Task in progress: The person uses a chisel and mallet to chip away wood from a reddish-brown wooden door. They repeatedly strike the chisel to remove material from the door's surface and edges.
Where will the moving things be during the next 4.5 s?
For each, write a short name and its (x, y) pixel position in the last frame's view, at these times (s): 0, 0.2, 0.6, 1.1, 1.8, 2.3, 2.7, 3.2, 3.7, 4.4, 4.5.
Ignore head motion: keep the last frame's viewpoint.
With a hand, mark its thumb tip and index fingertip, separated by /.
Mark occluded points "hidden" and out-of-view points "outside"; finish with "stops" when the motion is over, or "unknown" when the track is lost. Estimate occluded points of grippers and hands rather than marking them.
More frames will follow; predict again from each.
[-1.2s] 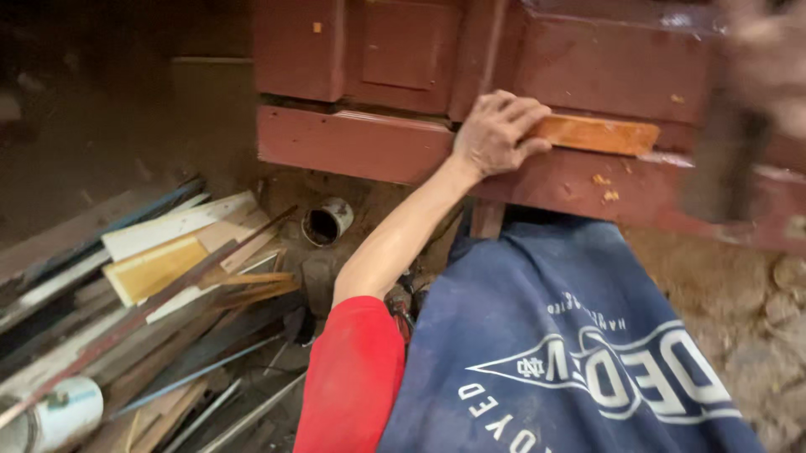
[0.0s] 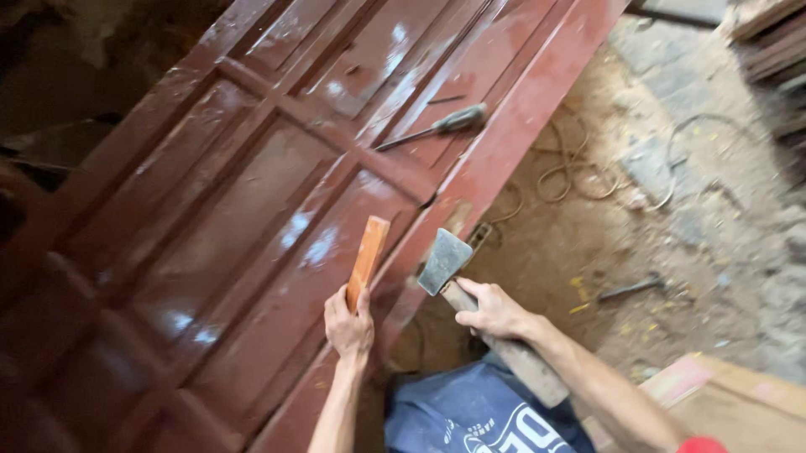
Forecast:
orange wooden block: (365, 262) (432, 197) (453, 61) (406, 37) (394, 95) (522, 215) (567, 298) (599, 277) (571, 214) (603, 32) (603, 23)
hatchet with thick wooden handle: (485, 321) (543, 294) (603, 197) (526, 75) (490, 46) (490, 46) (490, 46) (490, 46) (490, 46) (641, 69) (674, 51)
dark-handled screwdriver: (441, 126) (441, 126) (441, 126) (441, 126) (442, 119) (508, 195) (513, 231) (531, 257) hidden hidden hidden
thin dark metal pin: (446, 99) (446, 99) (446, 99) (446, 99) (419, 92) (494, 195) hidden hidden hidden hidden hidden
left hand: (365, 290)/(347, 285) (430, 225)/(408, 219) (476, 86)/(445, 101) (441, 41)/(415, 70) (441, 70)/(435, 92) (546, 178)/(545, 194) (592, 272)/(590, 281) (624, 257)/(624, 261) (603, 204)/(587, 225) (619, 51)/(596, 49) (613, 44)/(591, 39)
right hand: (460, 317)/(450, 285) (527, 272)/(518, 247) (597, 137)/(591, 127) (523, 1)/outside (444, 48)/(445, 48) (552, 161)/(549, 161) (568, 238)/(560, 234) (575, 254)/(552, 247) (587, 69)/(574, 44) outside outside

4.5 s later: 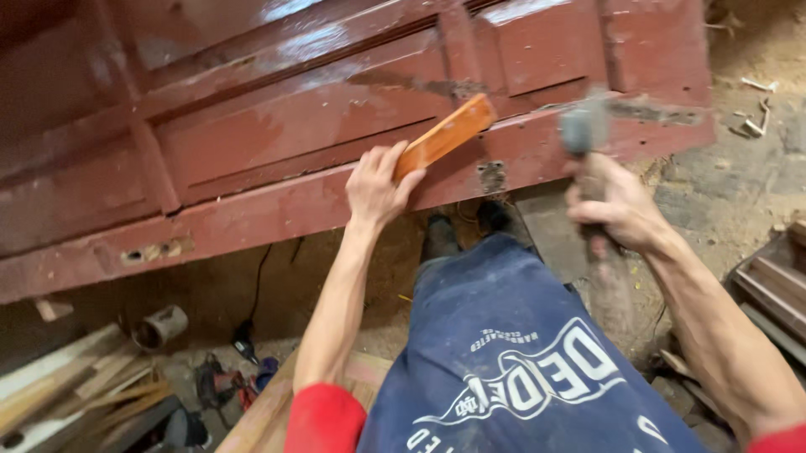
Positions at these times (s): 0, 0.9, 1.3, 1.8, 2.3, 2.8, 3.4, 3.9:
orange wooden block: (438, 140) (459, 127) (427, 108) (436, 143) (446, 141) (445, 139) (454, 124) (460, 129)
hatchet with thick wooden handle: (596, 208) (586, 106) (555, 47) (572, 138) (600, 100) (574, 133) (649, 47) (654, 53)
left hand: (419, 175)/(401, 147) (434, 148)/(421, 117) (419, 130)/(393, 98) (423, 161)/(407, 131) (428, 161)/(412, 131) (426, 159)/(412, 129) (433, 154)/(420, 122) (437, 155)/(425, 122)
right hand: (568, 214)/(563, 177) (510, 116)/(511, 83) (494, 98)/(490, 103) (487, 148)/(486, 103) (498, 96)/(502, 67) (498, 138)/(498, 108) (521, 129)/(519, 101) (543, 120)/(539, 92)

